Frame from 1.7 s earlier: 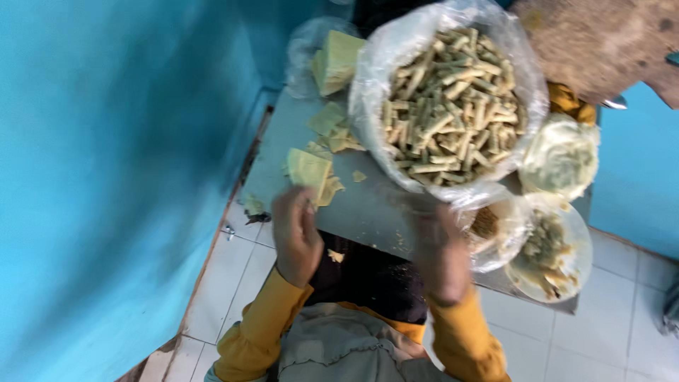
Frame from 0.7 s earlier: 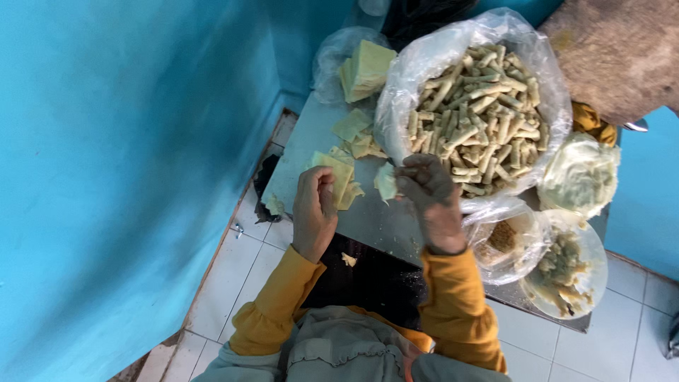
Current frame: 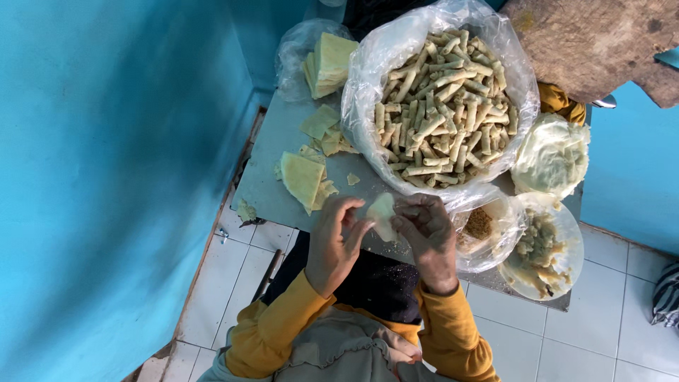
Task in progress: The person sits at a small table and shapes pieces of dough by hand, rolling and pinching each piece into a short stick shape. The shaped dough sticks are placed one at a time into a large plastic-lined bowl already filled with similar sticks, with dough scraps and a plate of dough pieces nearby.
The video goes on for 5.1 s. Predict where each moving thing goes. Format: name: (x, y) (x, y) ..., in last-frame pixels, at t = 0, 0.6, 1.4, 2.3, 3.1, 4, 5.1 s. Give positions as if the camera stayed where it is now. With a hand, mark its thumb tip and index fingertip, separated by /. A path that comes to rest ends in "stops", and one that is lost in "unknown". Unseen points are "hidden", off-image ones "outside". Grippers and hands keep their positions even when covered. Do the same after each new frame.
thin triangular dough wrapper: (382, 214) (425, 219) (389, 225) (389, 225) (384, 229) (378, 229) (376, 227)
thin triangular dough wrapper: (380, 218) (345, 223) (302, 179) stops
left hand: (369, 221)/(358, 202) (333, 208)/(333, 206) (390, 251)/(386, 233) (367, 249)/(374, 235) (366, 238)/(364, 228) (357, 237)/(356, 225) (355, 250)/(369, 234)
right hand: (395, 223)/(402, 202) (446, 218)/(459, 213) (561, 281)/(549, 247) (434, 246)/(410, 220) (473, 249)/(449, 235) (399, 231)/(406, 224) (395, 237)/(392, 210)

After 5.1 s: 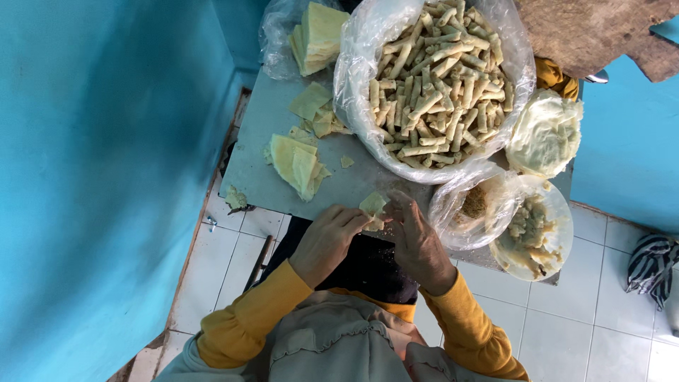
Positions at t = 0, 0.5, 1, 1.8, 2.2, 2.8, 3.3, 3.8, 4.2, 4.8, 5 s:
thin triangular dough wrapper: (373, 210) (372, 204) (373, 205) (377, 202) (373, 207) (374, 189) hidden hidden hidden hidden hidden
thin triangular dough wrapper: (294, 162) (294, 162) (294, 162) (294, 162) (294, 162) (305, 167) (308, 164) (371, 206) (390, 206) stops
left hand: (353, 235)/(368, 219) (359, 223)/(367, 209) (361, 215)/(367, 207) (365, 214)/(369, 203) (364, 226)/(366, 200) (306, 161)/(305, 146) (306, 160)/(302, 153) (358, 211)/(354, 196) (373, 229)/(374, 214) stops
right hand: (395, 221)/(392, 192) (375, 216)/(376, 186) (387, 209)/(383, 175) (392, 204)/(387, 182) (387, 220)/(384, 194) (379, 191)/(380, 188) (319, 174)/(321, 136) (386, 194)/(385, 162) (525, 229)/(514, 205) (523, 227)/(518, 218) (550, 236)/(535, 211)

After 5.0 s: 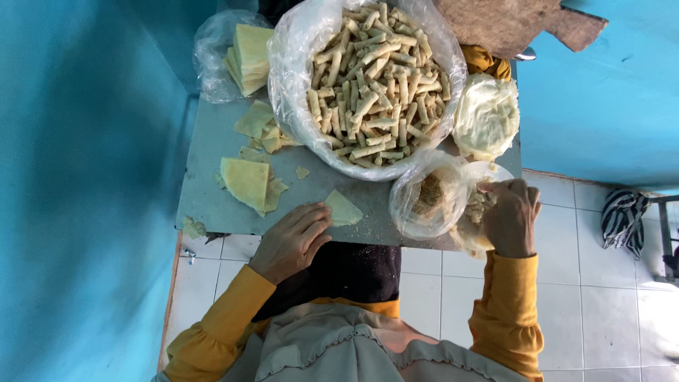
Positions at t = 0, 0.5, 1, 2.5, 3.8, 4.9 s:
thin triangular dough wrapper: (342, 210) (342, 210) (335, 213) (320, 213) (327, 207) (331, 203)
left hand: (327, 238)/(327, 223) (327, 238)/(327, 224) (324, 241)/(323, 224) (311, 222)/(303, 216) (318, 228)/(322, 216) (320, 216)/(322, 208)
right hand: (499, 212)/(482, 191) (479, 210)/(474, 199) (353, 215)/(330, 191) (330, 215)/(325, 205) (337, 228)/(326, 201) (341, 219)/(335, 194)

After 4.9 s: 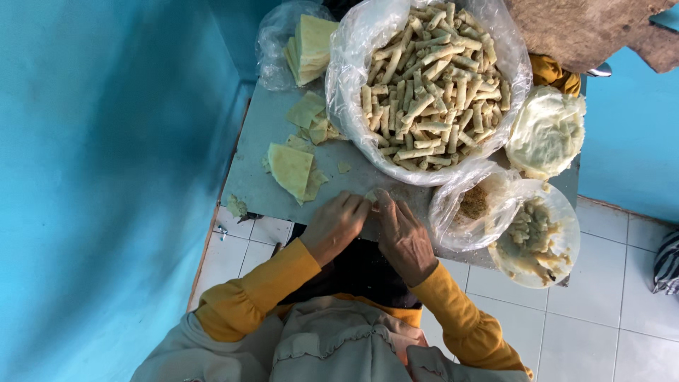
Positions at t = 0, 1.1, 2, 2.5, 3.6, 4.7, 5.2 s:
thin triangular dough wrapper: (290, 169) (290, 169) (289, 163) (356, 192) (386, 204) (361, 204) (364, 210)
left hand: (360, 212)/(363, 204) (327, 188)/(324, 159) (279, 160)/(282, 159) (309, 184)/(310, 173) (370, 230)/(373, 217) (349, 229)/(350, 218) (349, 227)/(350, 217)
right hand: (382, 218)/(381, 191) (384, 203)/(379, 171) (291, 171)/(310, 137) (370, 208)/(364, 181) (515, 234)/(515, 217) (380, 216)/(360, 182) (384, 220)/(359, 190)

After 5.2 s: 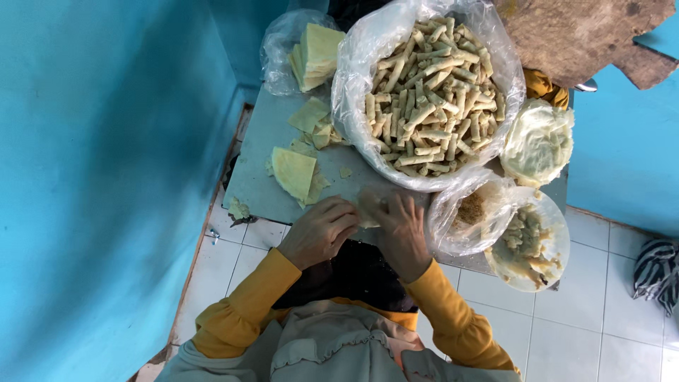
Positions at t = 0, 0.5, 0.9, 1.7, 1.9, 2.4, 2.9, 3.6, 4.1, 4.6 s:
thin triangular dough wrapper: (368, 214) (379, 211) (375, 211) (361, 206) (366, 208) (369, 209) (365, 206) (365, 202) (369, 199) (373, 200)
left hand: (354, 231)/(355, 221) (363, 216)/(357, 211) (353, 210)/(350, 201) (337, 206)/(339, 199) (342, 211)/(345, 205) (351, 221)/(356, 209) (346, 226)/(357, 213) (359, 223)/(362, 207) (361, 205)/(359, 199) (357, 208)/(360, 200)
right hand: (388, 224)/(364, 194) (483, 221)/(466, 204) (462, 195)/(470, 192) (381, 230)/(363, 215) (392, 216)/(393, 205) (394, 217)/(389, 195) (382, 220)/(370, 202) (377, 213)/(375, 190) (376, 201)/(373, 179) (383, 201)/(379, 179)

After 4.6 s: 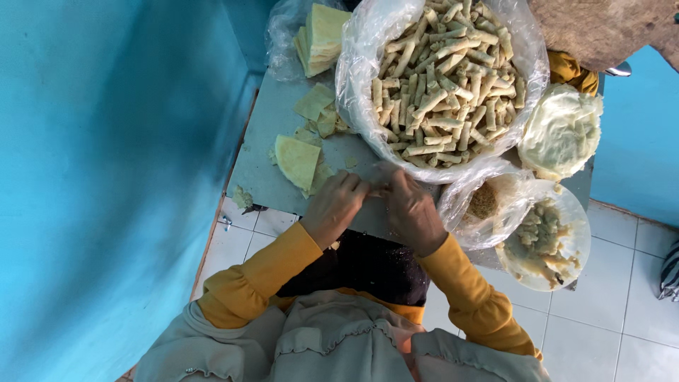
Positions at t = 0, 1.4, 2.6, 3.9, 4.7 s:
thin triangular dough wrapper: (297, 161) (295, 161) (297, 155) (373, 194) (372, 210)
left hand: (360, 198)/(364, 190) (263, 162)/(265, 142) (286, 164)/(278, 146) (372, 213)/(373, 192) (369, 218)/(367, 212)
right hand: (386, 192)/(383, 169) (319, 196)/(303, 173) (298, 164)/(304, 129) (383, 213)/(398, 187) (385, 218)/(393, 192)

